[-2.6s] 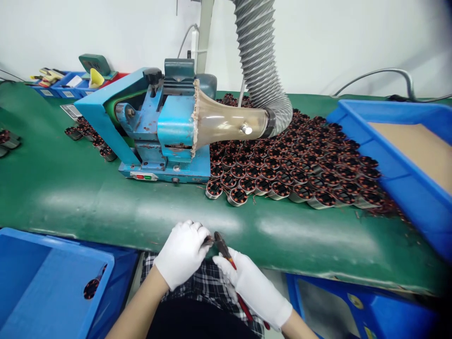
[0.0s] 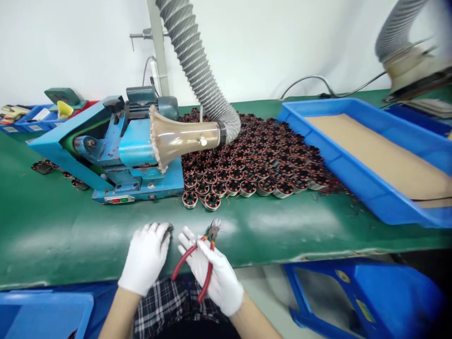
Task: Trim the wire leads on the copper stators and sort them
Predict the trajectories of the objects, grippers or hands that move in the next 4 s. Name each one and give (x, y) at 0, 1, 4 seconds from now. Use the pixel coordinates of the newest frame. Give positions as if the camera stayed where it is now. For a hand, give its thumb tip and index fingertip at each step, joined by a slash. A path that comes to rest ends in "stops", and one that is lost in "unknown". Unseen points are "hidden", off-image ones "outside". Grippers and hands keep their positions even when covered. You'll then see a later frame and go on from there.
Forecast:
red-handled cutting pliers: (203, 250) (310, 203) (310, 203)
copper-wound stator: (166, 234) (277, 198) (277, 198)
left hand: (166, 235)/(169, 227) (250, 268)/(250, 249) outside
right hand: (202, 242)/(197, 240) (299, 215)/(296, 217) unknown

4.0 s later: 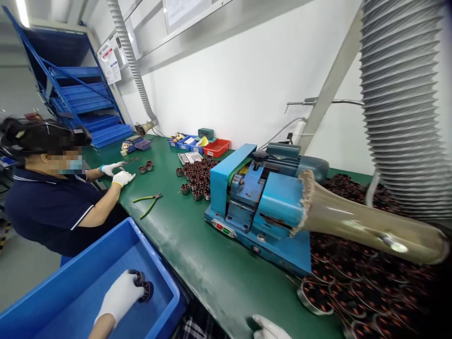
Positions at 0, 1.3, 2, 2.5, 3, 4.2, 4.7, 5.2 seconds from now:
copper-wound stator: (145, 291) (199, 255) (265, 310) (269, 320) (268, 328) (262, 332) outside (281, 336)
copper-wound stator: (137, 279) hidden hidden (205, 243) stops
left hand: (139, 287)/(141, 291) (201, 261)/(200, 260) (223, 273)/(238, 253) (270, 327)/(275, 325) (244, 300)/(240, 271) outside/(265, 302) outside/(310, 314) outside

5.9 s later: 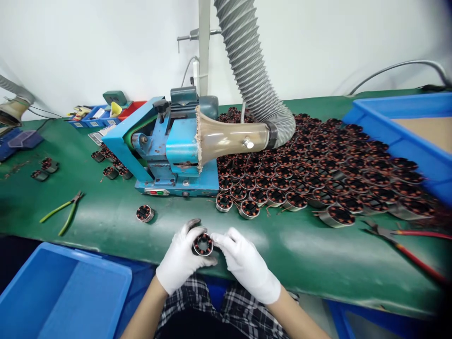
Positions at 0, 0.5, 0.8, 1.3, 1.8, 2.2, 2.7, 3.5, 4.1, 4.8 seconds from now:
copper-wound stator: (203, 245) (208, 260) (205, 260) (211, 258) (209, 252) (192, 245) (201, 243) (199, 247) (199, 251) (199, 251)
left hand: (210, 260)/(207, 232) (207, 264)/(211, 241) (213, 272)/(221, 256) (212, 271)/(219, 258) (202, 252)/(216, 239) (199, 257)/(197, 233) (200, 263)/(186, 225) (208, 266)/(201, 227) (208, 267)/(205, 241) (207, 270)/(200, 248)
right hand: (224, 241)/(210, 237) (225, 245)/(236, 265) (229, 249)/(230, 268) (229, 255)/(239, 275) (219, 242)/(222, 255) (251, 236)/(239, 239) (197, 249)/(197, 237) (211, 266)/(208, 234) (225, 207)/(224, 219) (210, 242)/(218, 255)

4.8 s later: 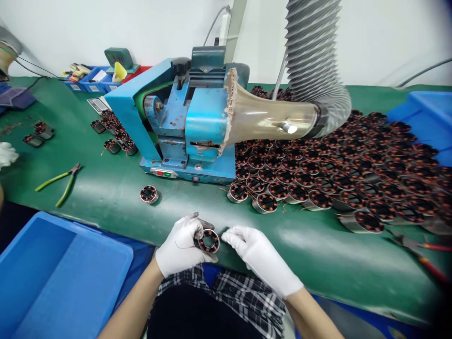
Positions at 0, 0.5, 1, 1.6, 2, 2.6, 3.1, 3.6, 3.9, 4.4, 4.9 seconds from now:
copper-wound stator: (207, 241) (208, 243) (215, 266) (222, 254) (223, 260) (217, 254) (209, 238) (210, 241) stops
left hand: (214, 260)/(209, 238) (213, 260)/(212, 226) (208, 287)/(225, 260) (214, 271)/(219, 259) (226, 281)/(235, 272) (204, 252)/(220, 238) (211, 247)/(215, 223) (216, 252)/(215, 225) (216, 256)/(215, 232) (219, 253)/(217, 229) (214, 255)/(216, 229)
right hand: (220, 233)/(227, 247) (221, 255)/(218, 229) (234, 259)/(237, 276) (244, 256)/(249, 276) (244, 255)/(255, 276) (230, 242)/(235, 262) (262, 242)/(255, 249) (215, 222)/(215, 233) (242, 230)/(240, 231) (231, 251)/(230, 261) (237, 244)/(233, 227)

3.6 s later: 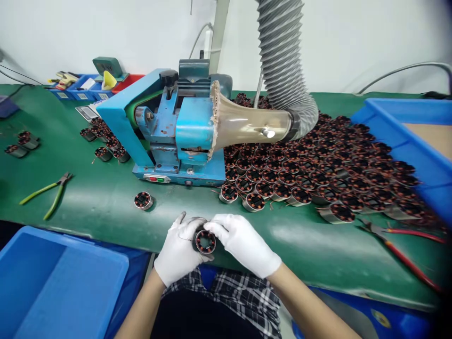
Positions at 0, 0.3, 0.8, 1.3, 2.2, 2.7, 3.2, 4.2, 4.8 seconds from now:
copper-wound stator: (205, 242) (205, 242) (205, 242) (203, 243) (218, 251) (223, 257) (219, 249) (209, 240) (220, 240)
left hand: (211, 252)/(209, 226) (211, 256)/(209, 232) (214, 253)/(210, 230) (209, 255)/(209, 230) (208, 260)/(226, 248) (223, 272)/(235, 262) unknown
right hand: (208, 223)/(209, 233) (234, 229)/(233, 230) (225, 250)/(224, 260) (230, 242)/(226, 226) (241, 246)/(243, 263) (242, 254)/(250, 275) (234, 249)/(238, 266) (222, 252)/(222, 252) (242, 234)/(235, 240)

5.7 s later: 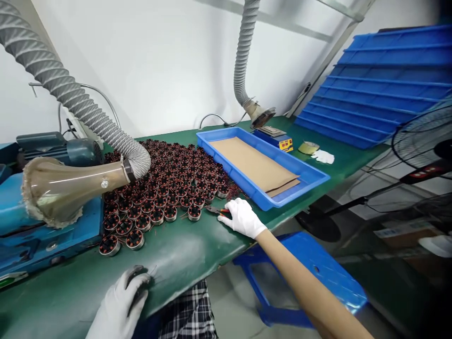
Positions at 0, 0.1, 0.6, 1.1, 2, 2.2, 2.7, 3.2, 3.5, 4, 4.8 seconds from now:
red-handled cutting pliers: (223, 212) (227, 210) (233, 206) (216, 223) (160, 306) (160, 305) (177, 300) (154, 307) (162, 297) (147, 318) (145, 313)
copper-wound stator: (141, 282) (142, 283) (142, 283) (144, 284) (149, 287) (150, 285) (119, 267) (120, 273) (122, 288) (141, 290) (123, 293)
left hand: (141, 292)/(147, 281) (142, 292)/(147, 281) (143, 291)/(148, 278) (141, 294)/(153, 267) (151, 285)/(152, 285) (153, 285)/(154, 285) (119, 304)/(110, 267) (109, 286)/(126, 264) (120, 303)/(121, 280) (140, 287)/(142, 287) (139, 291)/(143, 290)
right hand: (221, 216)/(227, 210) (226, 215)/(229, 208) (236, 205)/(235, 204) (209, 221)/(210, 221) (158, 317)/(160, 322) (156, 314)/(162, 329) (176, 299)/(176, 299) (152, 311)/(155, 320) (161, 300)/(162, 301) (144, 334)/(148, 338) (141, 322)/(144, 337)

